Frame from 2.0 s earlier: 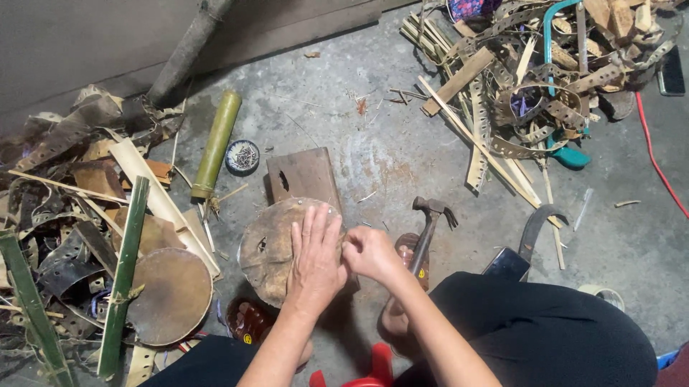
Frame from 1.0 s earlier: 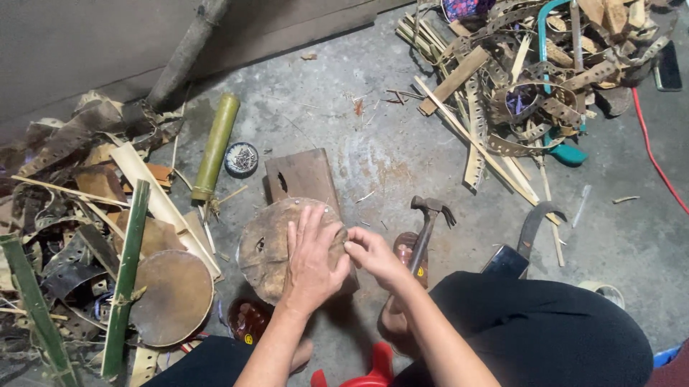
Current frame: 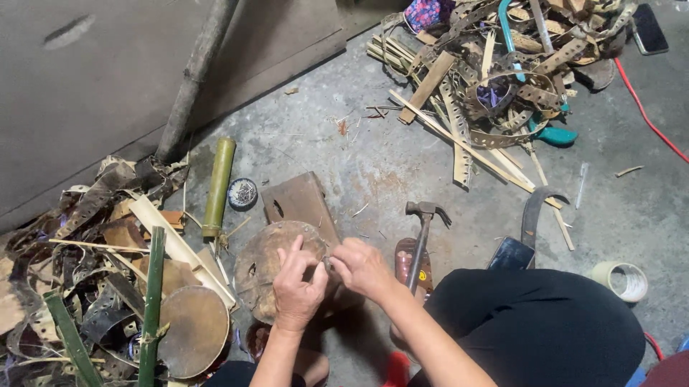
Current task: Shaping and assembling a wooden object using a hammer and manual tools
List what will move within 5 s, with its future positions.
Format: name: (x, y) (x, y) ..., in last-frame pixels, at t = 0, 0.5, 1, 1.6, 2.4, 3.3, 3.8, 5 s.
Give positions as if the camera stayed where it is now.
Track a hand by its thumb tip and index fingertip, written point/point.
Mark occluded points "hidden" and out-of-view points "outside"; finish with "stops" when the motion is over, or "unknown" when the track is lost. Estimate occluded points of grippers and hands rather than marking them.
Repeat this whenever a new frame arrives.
claw hammer: (420, 249) (420, 249) (420, 249) (420, 249) (420, 249) (420, 249) (429, 240) (378, 258)
left hand: (317, 266)/(319, 270) (321, 268)/(326, 275) (321, 267)/(327, 274) (327, 258)/(328, 252) (333, 261)/(329, 253) (334, 264)/(327, 254) (340, 267)/(323, 242) (342, 268)/(315, 227)
right hand: (332, 260)/(342, 263) (329, 260)/(340, 268) (331, 257)/(339, 263) (336, 254)/(338, 255) (330, 264)/(337, 270) (335, 261)/(338, 265) (409, 225)/(419, 213) (361, 270)/(362, 243)

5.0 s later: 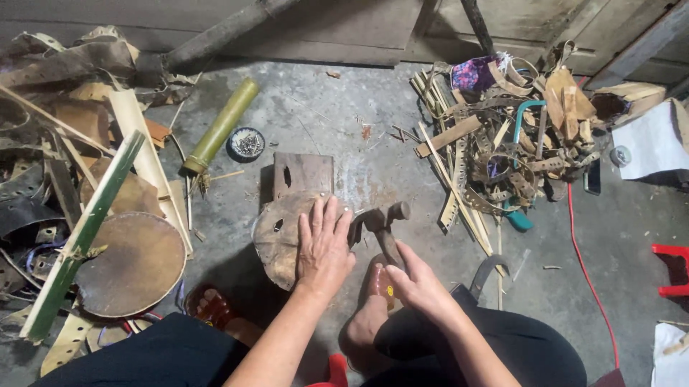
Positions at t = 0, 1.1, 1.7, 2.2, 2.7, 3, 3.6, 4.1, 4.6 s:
small hide-covered wooden drum: (300, 241) (299, 238) (297, 238) (299, 237) (299, 237) (305, 237) (324, 248) (311, 249) (310, 251)
claw hammer: (396, 261) (397, 261) (396, 258) (398, 258) (403, 267) (425, 277) (434, 294) (405, 276) (411, 255)
left hand: (353, 258)/(350, 210) (351, 257)/(348, 213) (344, 265)/(347, 212) (344, 263)/(347, 211) (346, 262)/(346, 211) (359, 261)/(358, 219) (360, 234)/(348, 193) (342, 210)/(327, 205) (340, 206)/(326, 205)
right hand: (389, 267)/(389, 243) (389, 269)/(386, 242) (387, 268)/(384, 237) (388, 263)/(387, 235) (392, 274)/(392, 245) (410, 253)/(409, 235) (417, 269)/(412, 261) (380, 243)/(382, 227) (378, 228)/(370, 215)

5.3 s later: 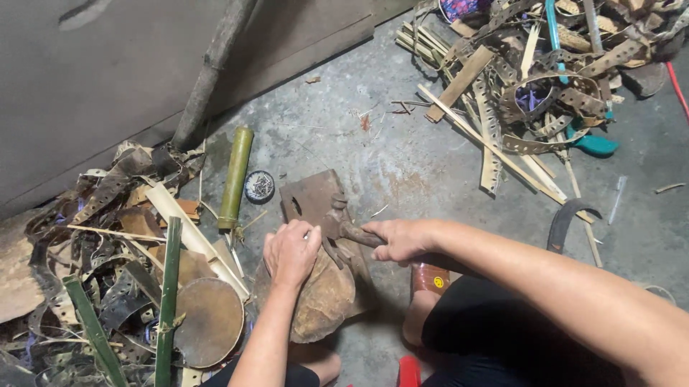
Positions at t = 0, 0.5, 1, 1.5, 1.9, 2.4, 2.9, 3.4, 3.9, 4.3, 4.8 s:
claw hammer: (393, 245) (439, 261) (398, 259) (389, 252) (393, 257) (405, 266) (392, 255) (391, 256) (393, 247) (409, 253) (389, 242)
right hand: (371, 247)/(363, 232) (396, 248)/(393, 232) (368, 259)/(359, 228) (362, 252)/(351, 221) (362, 254)/(356, 224) (362, 256)/(355, 232) (357, 254)/(351, 222) (362, 253)/(354, 223) (372, 257)/(360, 235) (393, 262)/(386, 246) (372, 253)/(358, 233)

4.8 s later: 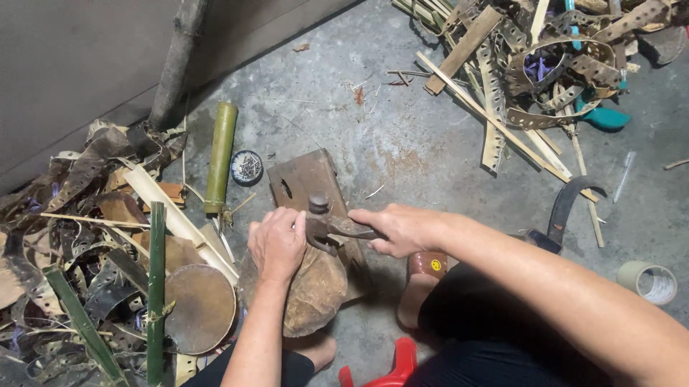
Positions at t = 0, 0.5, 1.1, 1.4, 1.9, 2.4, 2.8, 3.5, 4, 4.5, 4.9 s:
claw hammer: (388, 233) (394, 233) (430, 221) (388, 241) (394, 247) (431, 267) (427, 263) stops
right hand: (369, 245)/(354, 223) (381, 246)/(363, 226) (419, 231)/(401, 204) (365, 247)/(349, 209) (367, 245)/(355, 215) (371, 247)/(364, 241) (366, 252)/(363, 250) (366, 238)/(366, 241) (358, 240)/(359, 235) (362, 236)/(360, 235) (363, 246)/(362, 243)

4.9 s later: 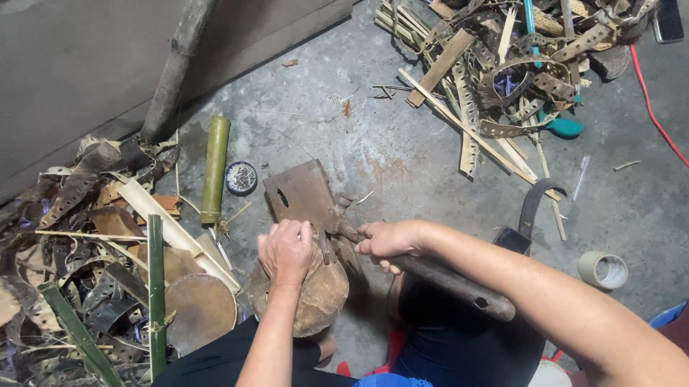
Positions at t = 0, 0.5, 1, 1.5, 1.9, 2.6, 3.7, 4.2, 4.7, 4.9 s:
claw hammer: (412, 263) (487, 268) (443, 235) (433, 245) stops
left hand: (306, 223)/(301, 236) (305, 222)/(301, 236) (353, 279)/(315, 255) (346, 283)/(316, 256) (309, 272)/(315, 254) (319, 279)/(319, 258) (321, 282)/(322, 256) (322, 257)/(323, 253) stops
right hand: (358, 251)/(357, 248) (420, 242)/(414, 234) (438, 250)/(447, 219) (469, 186)/(465, 160) (361, 264)/(354, 238) (331, 259)/(334, 259) (325, 251)/(332, 256) (330, 255)/(334, 259) (325, 265)/(335, 264) (330, 258)/(339, 262)

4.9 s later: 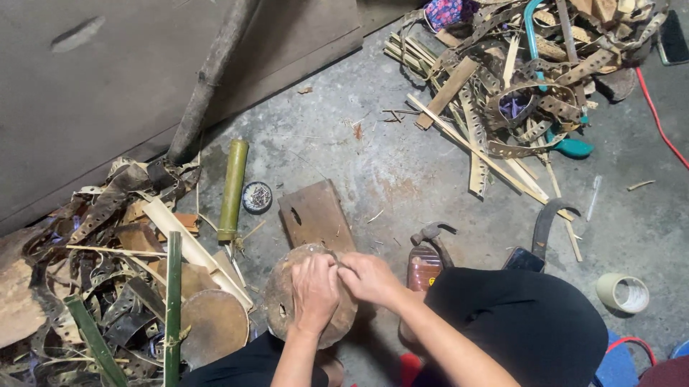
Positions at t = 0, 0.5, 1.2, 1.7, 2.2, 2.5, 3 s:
right hand: (341, 270)/(349, 274) (344, 272)/(349, 278) (357, 259)/(354, 261) (349, 266)/(342, 269) (356, 249)/(355, 251) (336, 265)/(345, 263) (383, 219)/(390, 229)

